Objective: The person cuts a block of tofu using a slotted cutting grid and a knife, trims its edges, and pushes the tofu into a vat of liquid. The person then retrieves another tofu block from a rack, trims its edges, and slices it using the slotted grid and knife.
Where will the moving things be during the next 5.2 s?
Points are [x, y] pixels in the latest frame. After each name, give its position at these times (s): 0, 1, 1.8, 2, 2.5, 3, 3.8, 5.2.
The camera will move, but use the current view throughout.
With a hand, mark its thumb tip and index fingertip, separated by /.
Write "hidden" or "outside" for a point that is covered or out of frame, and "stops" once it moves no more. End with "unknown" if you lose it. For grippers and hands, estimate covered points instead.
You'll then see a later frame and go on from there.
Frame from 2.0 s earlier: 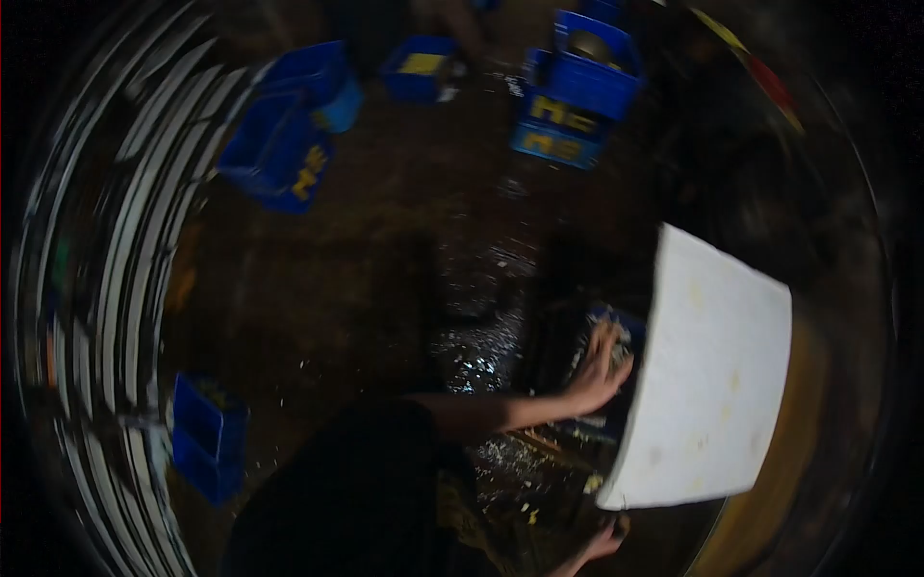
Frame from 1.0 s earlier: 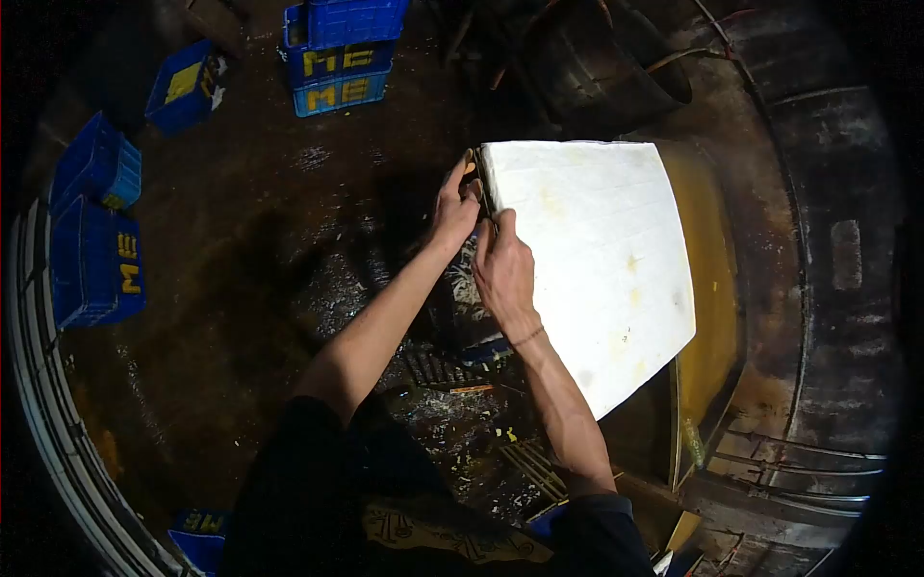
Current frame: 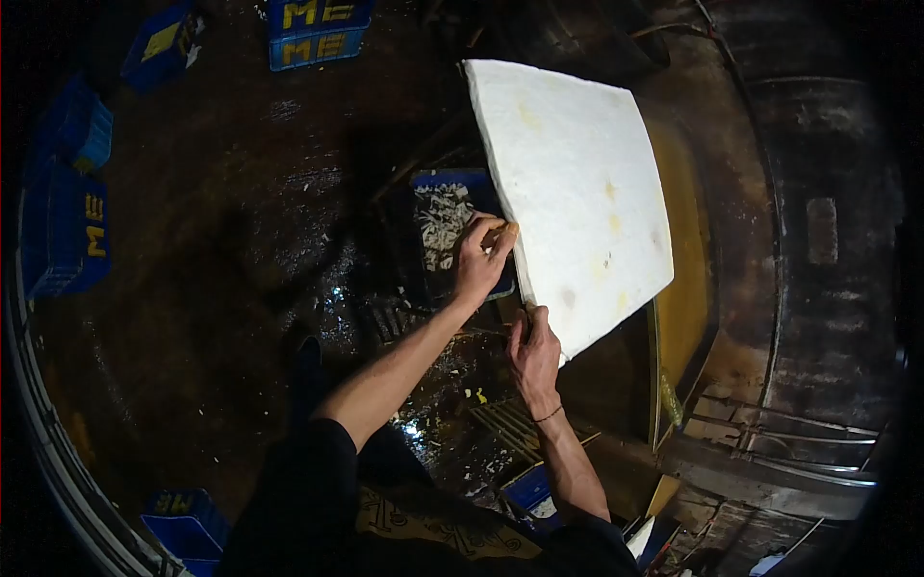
black-handled knife: [524, 300] [623, 342] [679, 290] [673, 295] [632, 335] [568, 367] [547, 196] [590, 74]
white tofu edge trimming: hidden hidden hidden hidden [626, 321] [570, 361] [409, 165] hidden
left hand: [515, 226]/[505, 224] [455, 125]/[444, 121] [676, 280]/[684, 275] [684, 293]/[685, 287] [632, 321]/[628, 315] [575, 366]/[573, 351] [426, 138]/[416, 156] [616, 89]/[613, 91]
right hand: [519, 313]/[529, 311] [609, 366]/[607, 362] [670, 294]/[668, 294] [670, 296]/[666, 295] [620, 343]/[627, 341] [548, 388]/[569, 382] [515, 217]/[541, 218] [579, 70]/[586, 74]

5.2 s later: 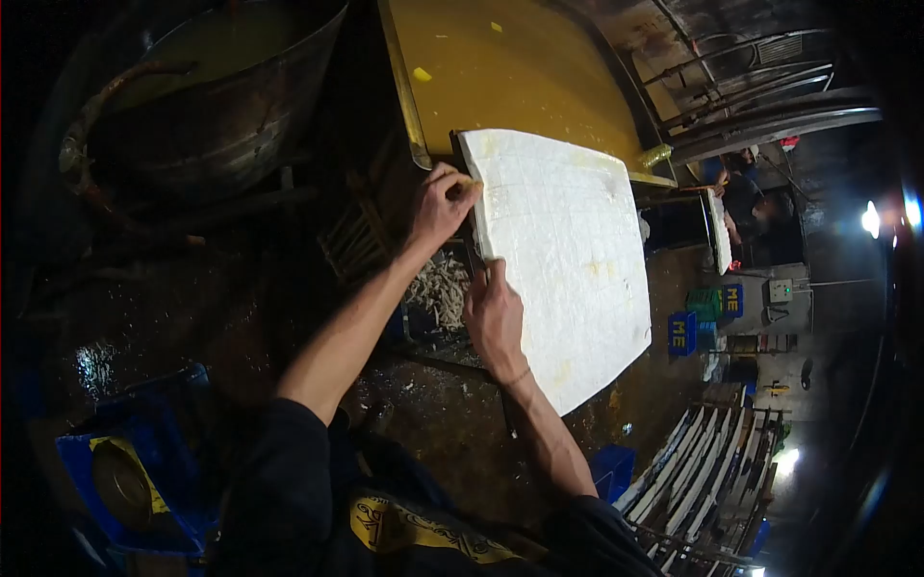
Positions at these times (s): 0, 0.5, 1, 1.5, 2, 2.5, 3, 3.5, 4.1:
black-handled knife: [479, 252] [512, 425] [577, 480] [579, 353] [561, 313] [666, 315] hidden hidden [588, 373]
yellow slotted cutting grid: [484, 313] [484, 313] [484, 313] [484, 313] [514, 280] [513, 325] [470, 387] [487, 394] [508, 403]
white tofu edge trimming: [474, 193] [501, 384] [511, 393] hidden hidden hidden hidden hidden hidden
left hand: [479, 185]/[469, 178] [509, 375]/[501, 372] [485, 378]/[500, 376] [510, 426]/[491, 393] [544, 424]/[517, 422] [581, 362]/[557, 350] [543, 387]/[534, 382] [470, 367]/[464, 352] [536, 422]/[538, 415]
right hand: [477, 276]/[486, 267] [506, 450]/[515, 437] [578, 487]/[579, 478] [573, 362]/[576, 357] [554, 322]/[556, 319] [655, 328]/[650, 324] [534, 334]/[532, 334] [550, 348]/[542, 344] [585, 379]/[586, 364]

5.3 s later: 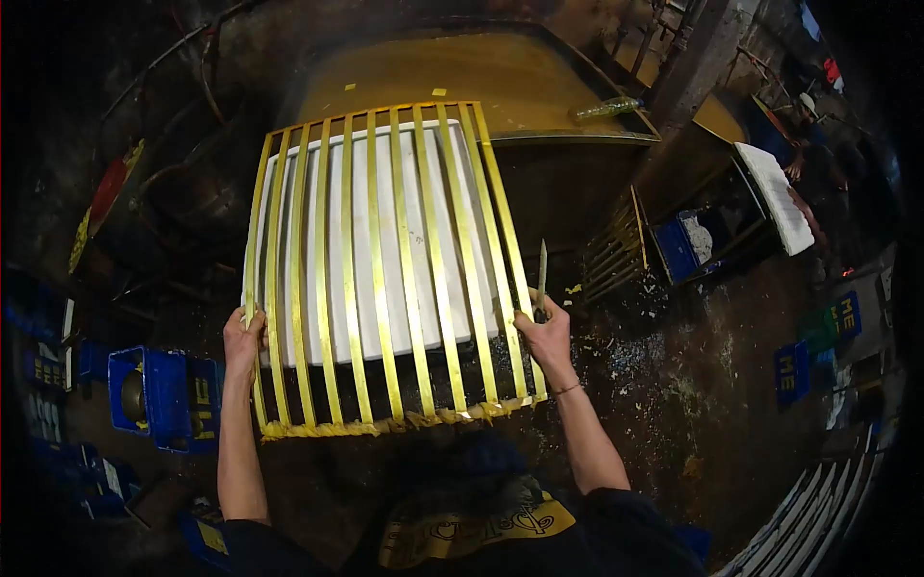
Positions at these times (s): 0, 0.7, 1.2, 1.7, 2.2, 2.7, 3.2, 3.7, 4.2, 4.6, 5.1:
black-handled knife: [543, 277] [508, 250] [518, 274] [528, 281] [532, 301] [411, 364] [439, 93] [470, 231] [422, 104] [441, 209] [387, 100]
yellow slotted cutting grid: [387, 263] [374, 248] [372, 250] [372, 250] [372, 246] [380, 247] stops
left hand: [258, 306]/[262, 307] [260, 287]/[254, 279] [257, 350]/[241, 345] [259, 375]/[264, 372] [257, 375]/[257, 374] [380, 366]/[382, 366] [383, 267]/[365, 224] [386, 273]/[366, 222] [385, 265]/[364, 224] stops
right hand: [519, 310]/[524, 288] [495, 273]/[504, 262] [501, 293]/[511, 283] [504, 306]/[506, 293] [509, 306]/[523, 285] [444, 397]/[432, 343] [427, 93]/[436, 93] [457, 232]/[464, 229] [406, 108]/[416, 107] [424, 211]/[433, 210] [381, 106]/[388, 104]

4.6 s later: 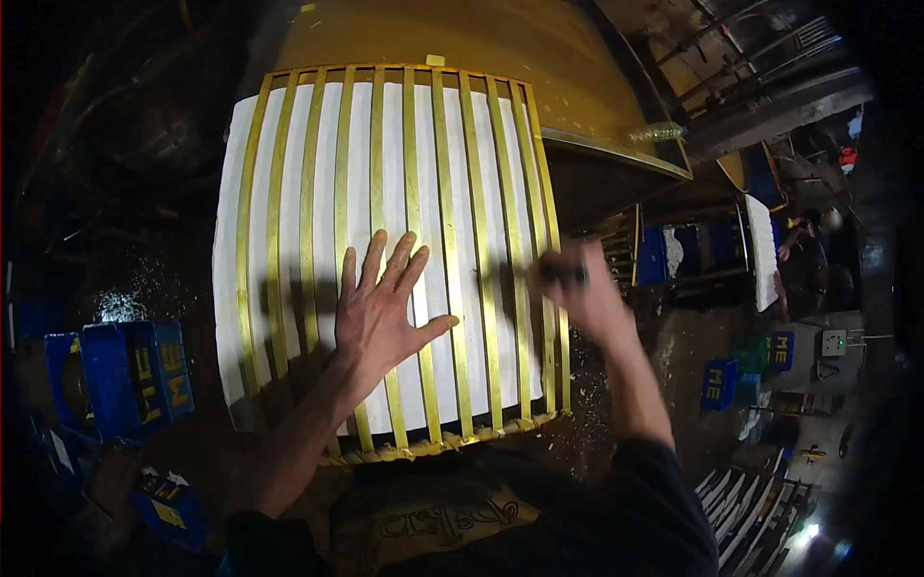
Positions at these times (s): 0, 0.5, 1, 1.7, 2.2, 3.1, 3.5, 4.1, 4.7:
black-handled knife: [552, 273] [478, 63] [485, 74] [481, 88] [482, 434] [387, 190] [376, 307] [335, 94] [281, 64]
left hand: [454, 319]/[422, 249] [452, 316]/[420, 245] [451, 316]/[420, 247] [448, 309]/[419, 245] [415, 279]/[393, 229] [247, 241]/[234, 203] stops
right hand: [529, 269]/[537, 267] [468, 68]/[477, 67] [467, 71]/[481, 68] [452, 96]/[471, 96] [464, 412]/[472, 405] [346, 191]/[372, 186] [362, 304]/[372, 294] [318, 109]/[329, 100] [271, 71]/[278, 60]

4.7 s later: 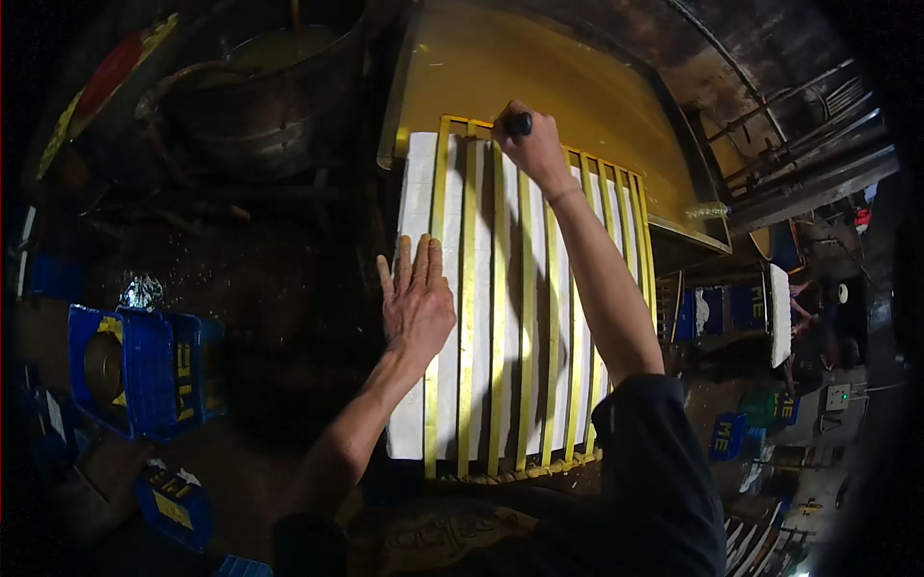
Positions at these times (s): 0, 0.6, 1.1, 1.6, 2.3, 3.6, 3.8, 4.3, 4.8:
black-handled knife: [511, 127] [537, 238] [480, 465] [454, 115] [635, 459] [647, 182] [627, 169] [622, 167] [619, 166]
yellow slotted cutting grid: [540, 291] [540, 291] [540, 291] [540, 291] [540, 291] [530, 270] [522, 270] [506, 278] [508, 279]
left hand: [439, 280]/[431, 238] [439, 278]/[430, 238] [440, 278]/[432, 240] [442, 284]/[427, 241] [406, 487]/[381, 451] [583, 409]/[561, 419] [584, 401]/[566, 410] [579, 400]/[562, 414] [635, 403]/[627, 413]
right hand: [500, 129]/[507, 122] [508, 237]/[522, 238] [463, 451]/[472, 445] [437, 129]/[446, 117] [604, 459]/[602, 452] [645, 194]/[637, 185] [627, 180]/[620, 171] [625, 179]/[621, 175] [619, 179]/[616, 177]

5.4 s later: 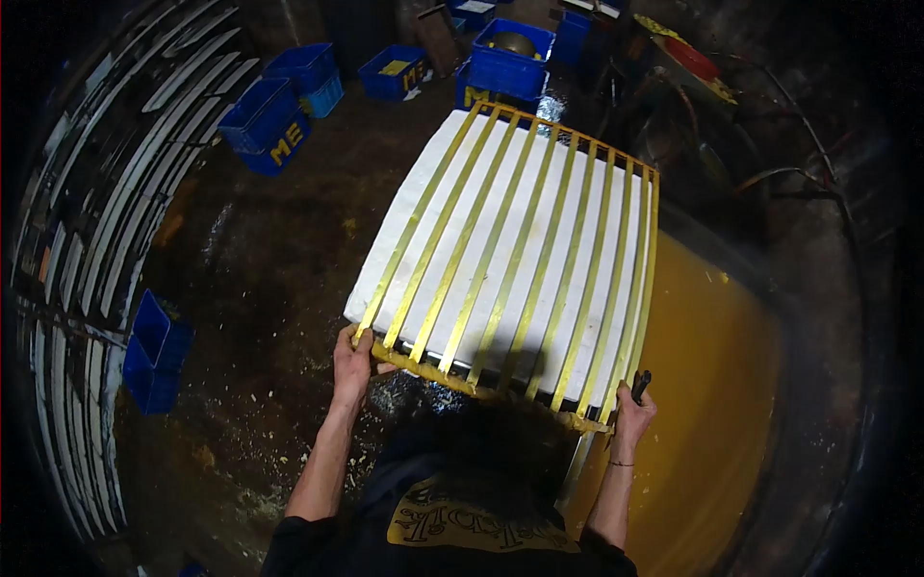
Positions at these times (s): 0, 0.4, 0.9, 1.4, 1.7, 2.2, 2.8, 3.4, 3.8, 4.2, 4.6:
black-handled knife: [640, 387] [653, 431] [693, 282] [667, 197] [655, 391] [647, 166] [623, 147] [602, 128] [564, 359] [577, 165] [563, 231]
left hand: [366, 324]/[365, 321] [431, 353]/[421, 331] [576, 297]/[578, 267] [560, 288]/[563, 234] [566, 287]/[564, 234] [566, 286]/[565, 232] [566, 283]/[564, 228] [565, 275]/[560, 232] [550, 247]/[552, 215] [440, 173]/[442, 150] [440, 176]/[447, 151]
right hand: [626, 378]/[624, 381] [673, 428]/[660, 417] [683, 278]/[682, 270] [655, 199]/[662, 205] [641, 381]/[647, 381] [634, 171]/[641, 176] [611, 142]/[620, 144] [592, 128]/[601, 129] [549, 354]/[555, 347] [557, 167]/[568, 173] [529, 224]/[543, 230]

